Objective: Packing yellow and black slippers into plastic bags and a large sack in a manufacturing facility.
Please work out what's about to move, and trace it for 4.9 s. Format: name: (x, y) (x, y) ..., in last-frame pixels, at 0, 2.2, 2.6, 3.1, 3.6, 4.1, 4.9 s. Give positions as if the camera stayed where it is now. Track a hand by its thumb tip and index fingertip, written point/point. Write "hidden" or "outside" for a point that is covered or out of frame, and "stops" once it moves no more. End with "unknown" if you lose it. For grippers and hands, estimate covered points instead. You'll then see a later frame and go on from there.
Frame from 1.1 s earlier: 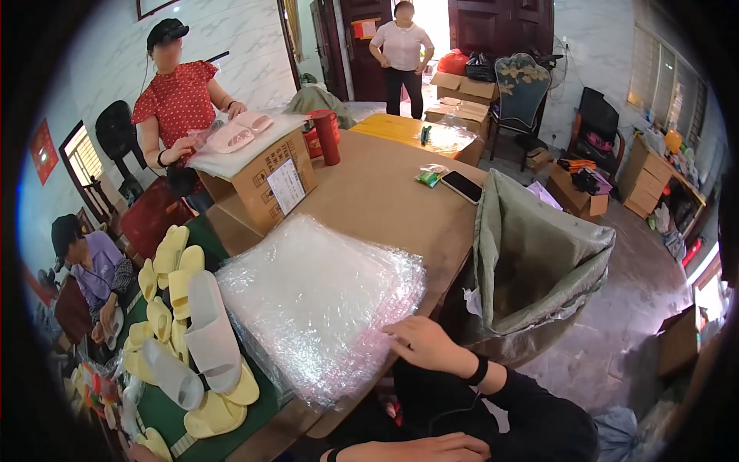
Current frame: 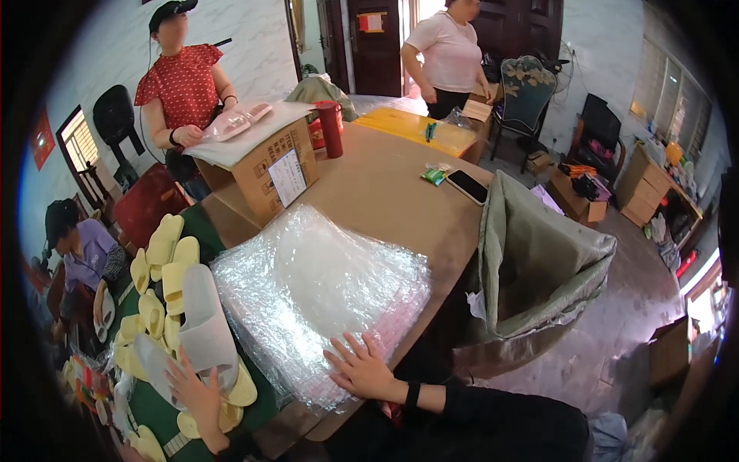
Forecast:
pair of grey slippers: (189, 344) (195, 388) (196, 386) (194, 381) (285, 281) (317, 289) (317, 289)
left hand: (213, 377)/(178, 350) (206, 415)/(175, 433) (202, 406)/(176, 411) (212, 414)/(192, 410) (276, 330)/(268, 317) (352, 375)/(344, 364) (357, 381)/(345, 369)

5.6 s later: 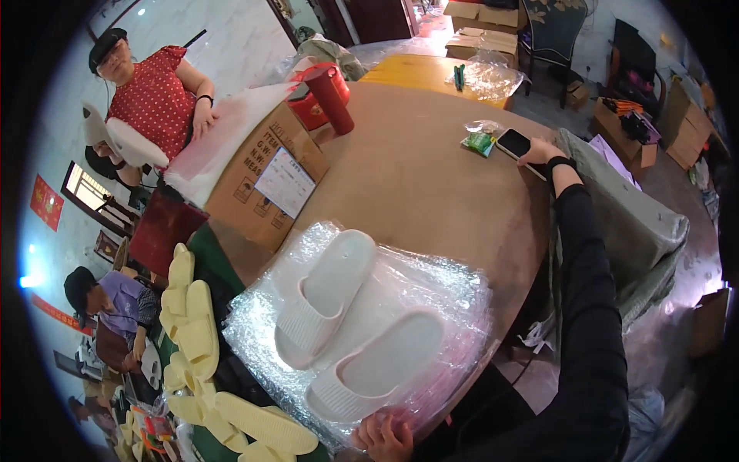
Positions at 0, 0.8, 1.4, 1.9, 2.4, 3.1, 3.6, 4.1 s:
pair of grey slippers: (351, 333) (351, 333) (351, 333) (341, 335) (336, 319) (318, 320) (367, 360) (370, 342)
left hand: (404, 423)/(387, 415) (400, 426)/(381, 415) (404, 421)/(385, 410) (413, 409)/(404, 394) (421, 410)/(401, 394) (406, 409)/(387, 394) (403, 414)/(385, 400) (403, 404)/(389, 392)
right hand: (517, 166)/(529, 145) (513, 175)/(520, 141) (486, 176)/(490, 145) (358, 337)/(337, 328) (362, 328)/(340, 319) (318, 326)/(321, 317) (349, 384)/(347, 362) (357, 356)/(353, 331)

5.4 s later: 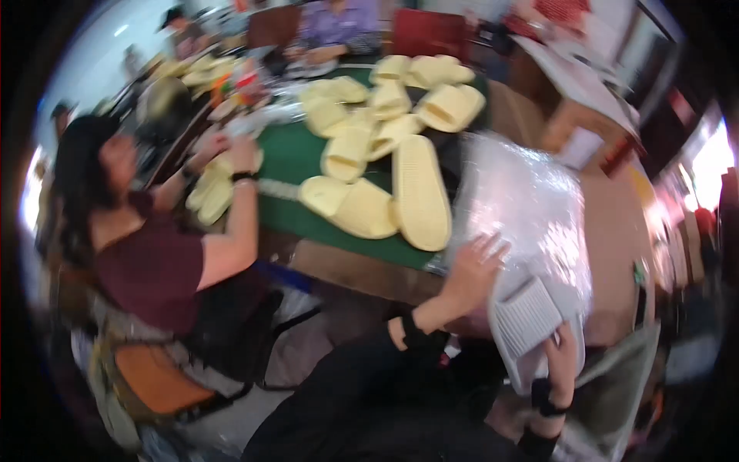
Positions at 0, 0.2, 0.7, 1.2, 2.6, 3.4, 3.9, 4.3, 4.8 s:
pair of grey slippers: (535, 321) (532, 320) (522, 304) (523, 268) (529, 246) (531, 233) (530, 232) (536, 248) (623, 304)
clear plastic bag: (525, 219) (522, 218) (547, 241) (545, 237) (528, 251) (524, 240) (522, 239) (524, 239) (621, 312)
left hand: (499, 271)/(511, 253) (491, 270)/(504, 249) (501, 296)/(522, 285) (486, 287)/(480, 248) (482, 282)/(481, 264) (494, 285)/(490, 263) (496, 282)/(492, 259) (521, 313)/(524, 282) (503, 332)/(518, 303)
right hand: (543, 348)/(546, 327) (542, 331)/(546, 315) (506, 328)/(522, 320) (505, 295)/(526, 287) (510, 315)/(513, 316) (519, 310)/(533, 299) (487, 316)/(513, 267) (547, 298)/(559, 279) (603, 364)/(621, 371)

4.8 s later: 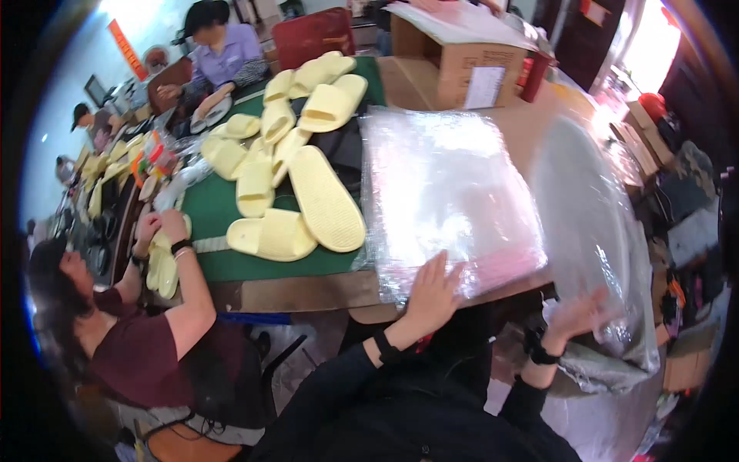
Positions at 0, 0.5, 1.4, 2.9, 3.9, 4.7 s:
pair of yellow slippers: (162, 261) (162, 261) (162, 261) (162, 261) (162, 261) (267, 180)
left hand: (460, 296)/(462, 263) (338, 289)/(309, 258) (392, 364)/(395, 345) (537, 354)/(543, 346) (268, 197)/(243, 186) (265, 167)/(241, 163)
right hand: (585, 287)/(608, 288) (620, 325)/(635, 325) (596, 260)/(609, 245) (563, 284)/(585, 257) (436, 235)/(442, 207) (423, 268)/(429, 234)

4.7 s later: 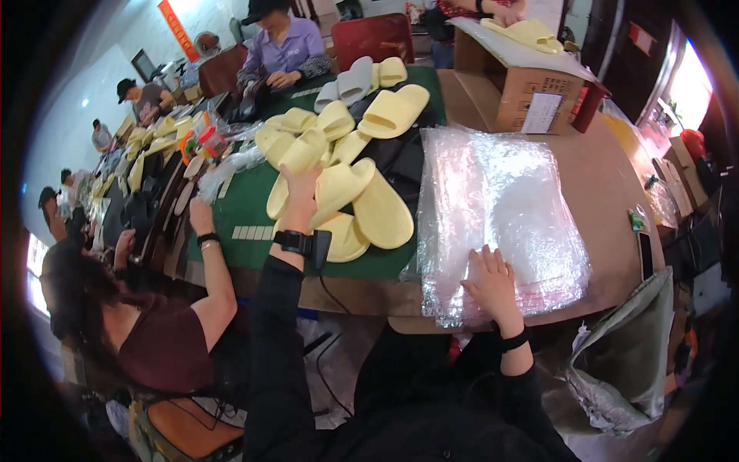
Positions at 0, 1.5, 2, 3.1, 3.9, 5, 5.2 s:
pair of yellow slippers: (318, 179) (505, 230) (504, 227) (512, 287) (513, 345) (532, 278) (529, 252)
left hand: (319, 166)/(294, 159) (462, 300)/(463, 289) (470, 303)/(479, 280) (474, 315)/(478, 287) (466, 314)/(471, 283) (506, 290)/(516, 278) (508, 301)/(515, 282)
right hand: (464, 284)/(474, 251) (467, 292)/(468, 271) (489, 236)/(495, 213) (517, 306)/(503, 283) (521, 360)/(504, 334) (533, 303)/(534, 296) (523, 280)/(528, 271)

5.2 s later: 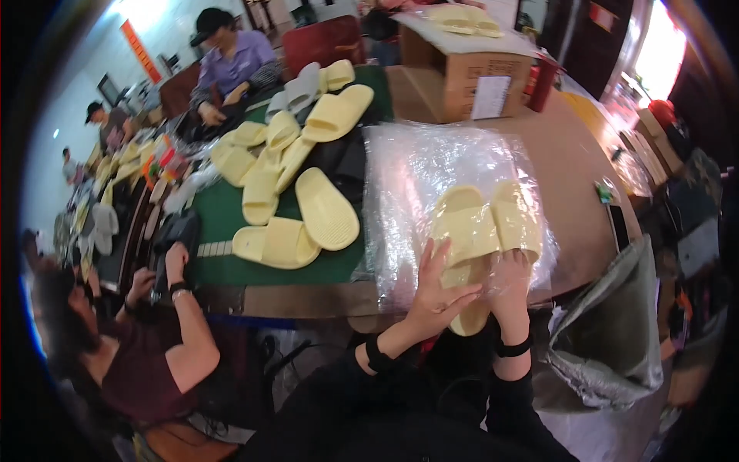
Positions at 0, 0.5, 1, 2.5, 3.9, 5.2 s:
pair of yellow slippers: (487, 240) (470, 212) (462, 224) (458, 203) (546, 179) (543, 177)
clear plastic bag: (453, 219) (462, 204) (456, 213) (455, 215) (556, 184) (551, 191)
left hand: (467, 292)/(471, 272) (438, 270)/(426, 245) (438, 266)/(426, 244) (441, 283)/(438, 257) (424, 278)/(427, 255) (351, 247)/(339, 209)
right hand: (485, 269)/(490, 259) (465, 238)/(475, 211) (456, 289)/(463, 282) (471, 280)/(471, 269) (558, 222)/(550, 217) (430, 276)/(432, 252)

